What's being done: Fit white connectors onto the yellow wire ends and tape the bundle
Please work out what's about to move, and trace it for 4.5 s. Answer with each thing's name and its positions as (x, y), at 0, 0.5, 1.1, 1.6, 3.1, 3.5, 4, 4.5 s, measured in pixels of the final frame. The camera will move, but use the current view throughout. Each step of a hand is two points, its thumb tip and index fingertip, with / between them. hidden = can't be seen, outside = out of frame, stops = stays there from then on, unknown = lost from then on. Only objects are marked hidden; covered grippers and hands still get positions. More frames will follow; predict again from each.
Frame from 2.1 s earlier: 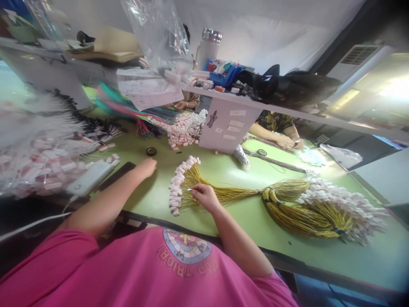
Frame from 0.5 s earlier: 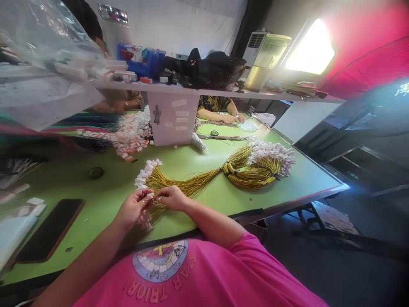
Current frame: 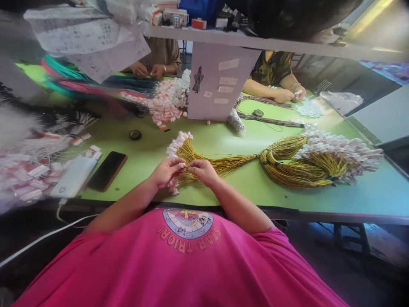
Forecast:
small blue plastic parts bin: (201, 9) (201, 9) (201, 9) (201, 9) outside outside outside outside
left hand: (185, 166)/(184, 163) (187, 171)/(186, 167) (185, 171)/(186, 170) (185, 169)/(185, 167) (219, 21)/outside (215, 25)/outside (215, 6)/outside outside

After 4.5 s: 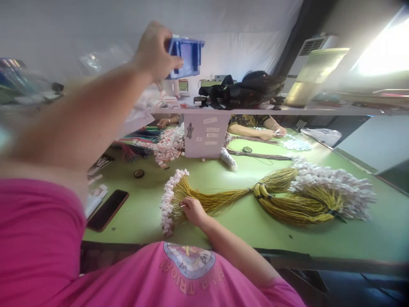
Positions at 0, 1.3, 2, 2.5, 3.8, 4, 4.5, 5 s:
small blue plastic parts bin: (185, 57) (146, 192) (142, 183) stops
yellow wire bundle with white connectors: (253, 189) (226, 189) (206, 192) (205, 191) (203, 190) stops
teal connector: hidden hidden (143, 193) (143, 193) hidden hidden (144, 191) (138, 182)
left hand: (180, 68)/(172, 50) (146, 198)/(151, 187) (142, 192)/(144, 189) (147, 200)/(147, 196) (148, 188)/(150, 186) (150, 194)/(155, 188) (148, 192)/(149, 191) (144, 185)/(145, 182)

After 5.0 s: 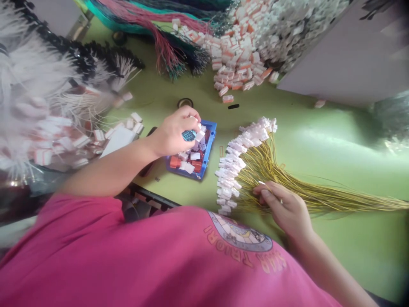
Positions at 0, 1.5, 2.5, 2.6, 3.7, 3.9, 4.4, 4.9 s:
yellow wire bundle with white connectors: (329, 197) (326, 198) (327, 199) (328, 199) (273, 188) stops
red connector: hidden hidden hidden hidden (196, 170) (196, 170) (200, 170) (190, 189)
teal connector: (188, 136) (175, 116) stops
white and orange connector: hidden hidden hidden hidden (189, 129) (185, 125) (175, 132) (176, 141)
left hand: (194, 137)/(197, 133) (194, 169)/(198, 164) (192, 154)/(196, 152) (192, 152)/(194, 153) (191, 134)/(199, 129) (189, 136)/(197, 128) (185, 137)/(187, 130) (186, 144)/(184, 139)
right hand: (262, 189)/(254, 194) (260, 191)/(252, 195) (259, 192)/(252, 195) (259, 192)/(252, 196) (254, 190)/(243, 178) (240, 174)/(228, 161) (207, 167)/(202, 161) (220, 153)/(219, 156)

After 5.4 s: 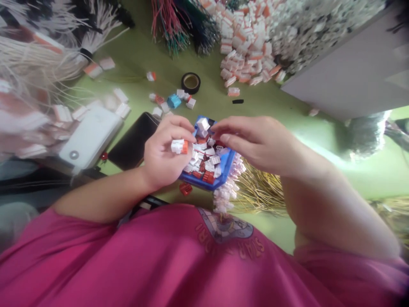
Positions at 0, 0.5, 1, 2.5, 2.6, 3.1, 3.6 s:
white and orange connector: (180, 147) (187, 150) (199, 139) hidden hidden hidden hidden
left hand: (193, 145)/(194, 145) (199, 150)/(202, 149) (200, 139)/(213, 138) (207, 156)/(208, 152) (209, 148)/(205, 146) (207, 140)/(205, 139) (216, 165)/(221, 136)
right hand: (223, 139)/(211, 138) (231, 140)/(216, 142) (248, 139)/(230, 134) (226, 152)/(221, 151) (219, 157)/(219, 155) (206, 159)/(212, 155) (207, 145)/(207, 142)

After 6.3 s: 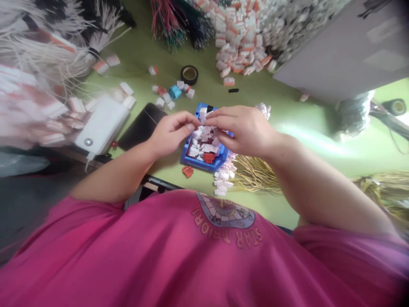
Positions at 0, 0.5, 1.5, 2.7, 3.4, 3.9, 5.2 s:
yellow wire bundle with white connectors: (259, 173) (259, 173) (259, 173) (384, 201) outside outside (406, 221)
small white connector: hidden hidden hidden (213, 145) (234, 162) (225, 156) (238, 166)
left hand: (197, 126)/(198, 128) (196, 127)/(199, 128) (196, 128)/(198, 125) (223, 159)/(224, 147) (260, 184)/(257, 173) (247, 157)/(255, 164) (260, 188)/(254, 181)
right hand: (216, 135)/(201, 132) (224, 147)/(212, 152) (203, 137)/(200, 127) (252, 166)/(246, 159) (272, 186)/(261, 185) (274, 185)/(264, 182) (256, 184)/(252, 188)

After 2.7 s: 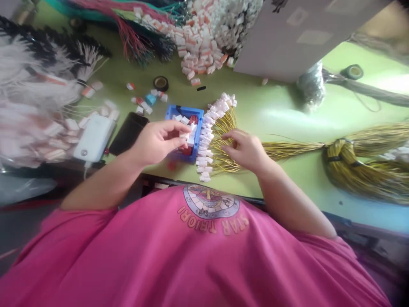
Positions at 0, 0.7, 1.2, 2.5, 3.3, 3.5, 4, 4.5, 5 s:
yellow wire bundle with white connectors: (323, 147) (363, 163) (360, 163) (350, 160) (344, 159) (344, 158) (341, 158) (334, 159) (334, 159)
small white connector: (189, 136) (210, 148) (204, 145) (215, 151) (217, 154) (218, 158) (219, 156) (230, 128) (230, 128)
left hand: (188, 141)/(189, 132) (226, 157)/(223, 149) (212, 138)/(221, 143) (227, 161)/(222, 156) (224, 166)/(223, 164) (226, 168)/(224, 167) (226, 166)/(226, 164) (174, 168)/(167, 167) (180, 171)/(172, 162)
right hand: (224, 146)/(219, 142) (237, 157)/(231, 159) (239, 156)/(234, 157) (228, 160)/(227, 165) (224, 165)/(226, 169) (223, 166)/(224, 170) (224, 165)/(225, 169) (238, 142)/(235, 133) (220, 172)/(219, 171)

